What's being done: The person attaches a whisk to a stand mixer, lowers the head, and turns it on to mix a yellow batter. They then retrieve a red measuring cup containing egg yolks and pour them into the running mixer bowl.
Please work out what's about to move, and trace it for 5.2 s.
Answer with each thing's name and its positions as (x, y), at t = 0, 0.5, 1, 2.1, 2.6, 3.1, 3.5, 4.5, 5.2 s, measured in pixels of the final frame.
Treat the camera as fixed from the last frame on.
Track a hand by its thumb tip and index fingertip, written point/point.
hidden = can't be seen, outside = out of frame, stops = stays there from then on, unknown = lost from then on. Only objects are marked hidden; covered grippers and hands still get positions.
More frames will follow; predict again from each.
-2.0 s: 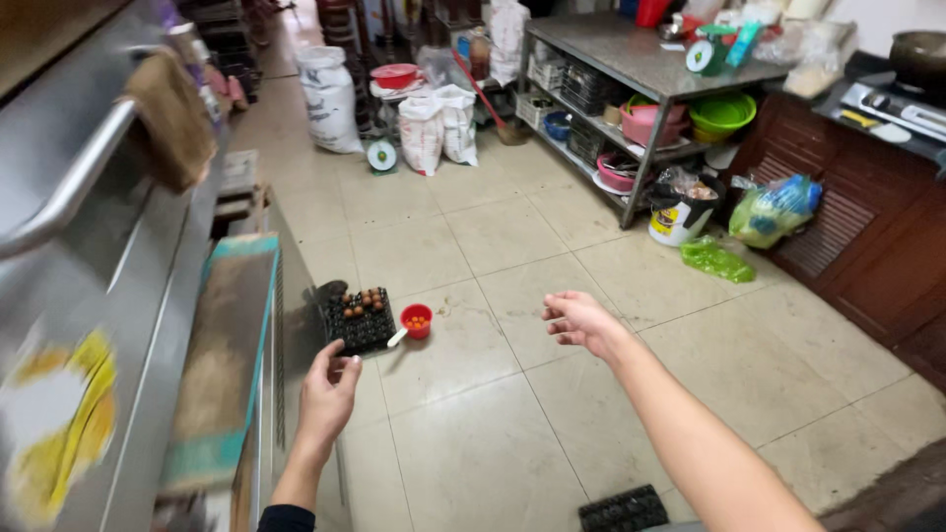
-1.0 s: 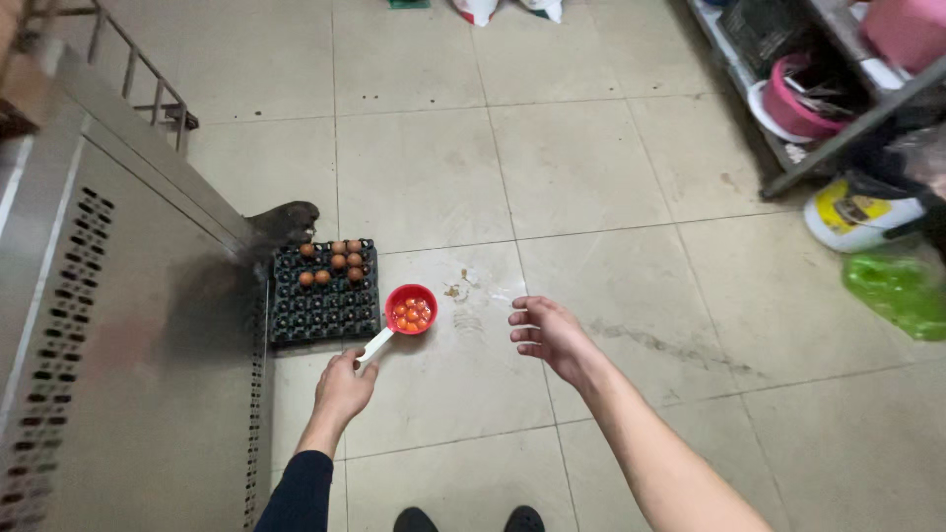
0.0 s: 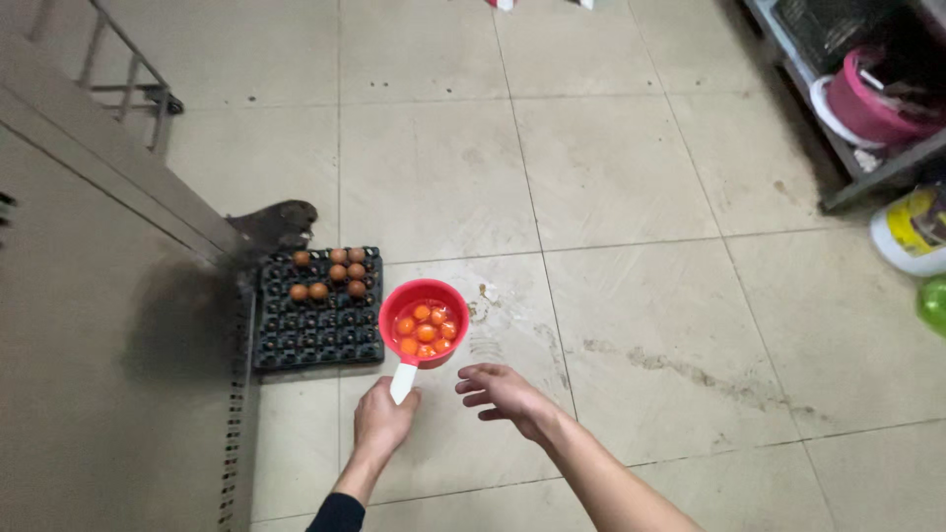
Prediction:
red measuring cup with white handle: (424, 324) (372, 314) outside hidden hidden hidden hidden hidden outside
left hand: (417, 390)/(403, 388) outside unknown
right hand: (471, 374)/(461, 379) (359, 485)/(344, 488) unknown

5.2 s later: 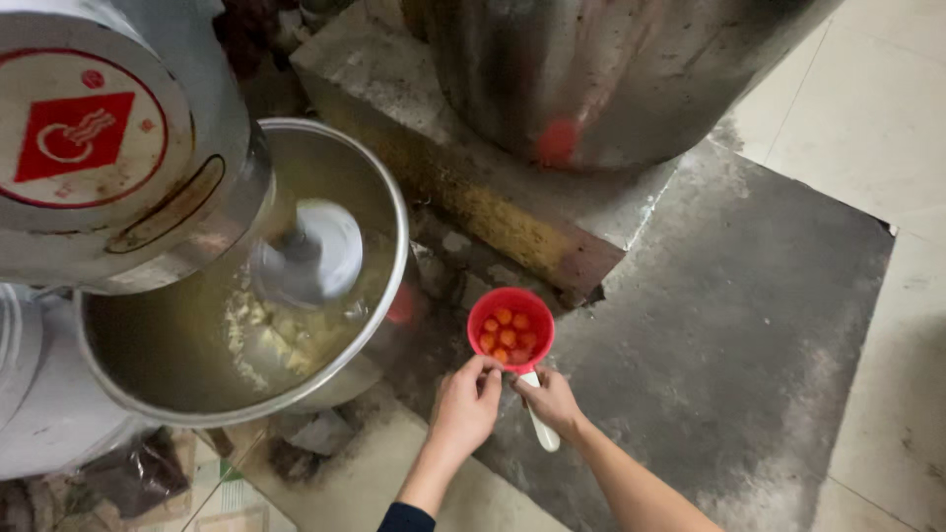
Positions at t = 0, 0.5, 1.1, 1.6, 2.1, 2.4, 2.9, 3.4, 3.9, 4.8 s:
left hand: (497, 371)/(499, 366) (506, 366)/(509, 364) outside outside outside outside outside outside outside outside
right hand: (513, 379)/(515, 383) (532, 375)/(546, 372) outside outside outside outside outside outside outside (261, 9)/(318, 38)

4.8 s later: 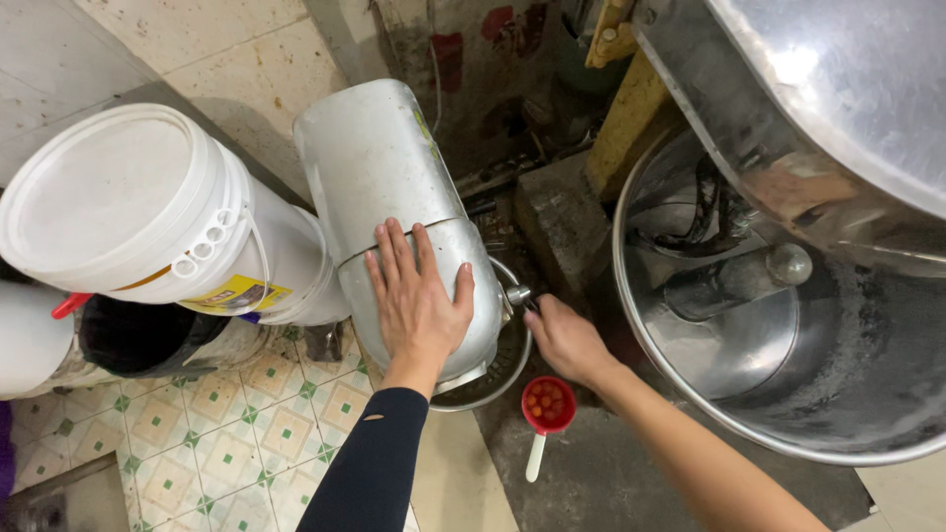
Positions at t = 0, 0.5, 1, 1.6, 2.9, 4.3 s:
red measuring cup with white handle: (548, 405) (548, 405) (548, 405) (548, 405) (548, 405) (564, 386)
black-handled mixer lever: (531, 304) (547, 320) (547, 320) (536, 310) (525, 325) hidden
left hand: (465, 268)/(412, 224) (465, 272)/(416, 223) (467, 272)/(422, 223) (464, 271)/(419, 222) (524, 500)/(532, 464) (457, 419)/(458, 390)
right hand: (530, 318)/(543, 318) (511, 228)/(501, 231) (506, 217)/(489, 232) (538, 332)/(549, 322) (571, 454)/(569, 453) (554, 428)/(548, 431)

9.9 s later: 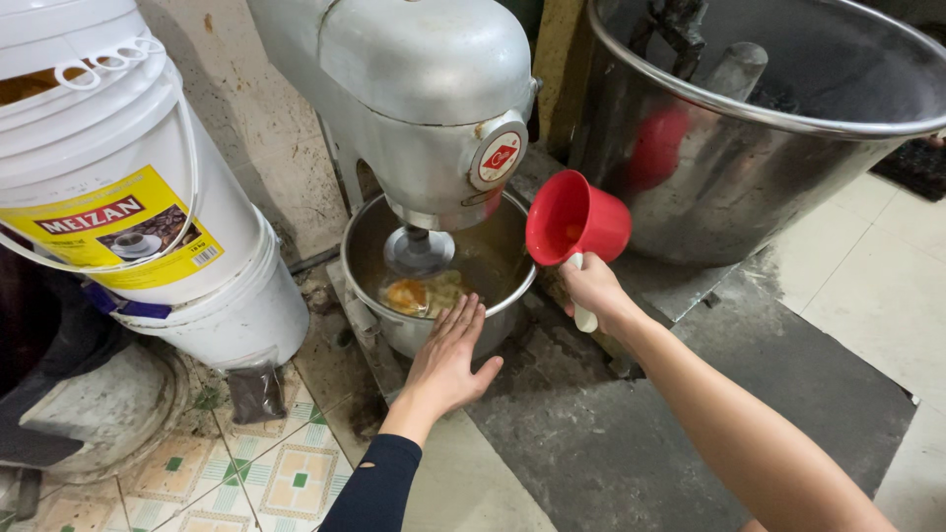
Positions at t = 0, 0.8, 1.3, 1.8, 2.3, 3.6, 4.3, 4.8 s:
red measuring cup with white handle: (576, 220) (576, 219) (576, 217) (575, 215) (572, 215) (566, 211) (557, 210) (556, 207)

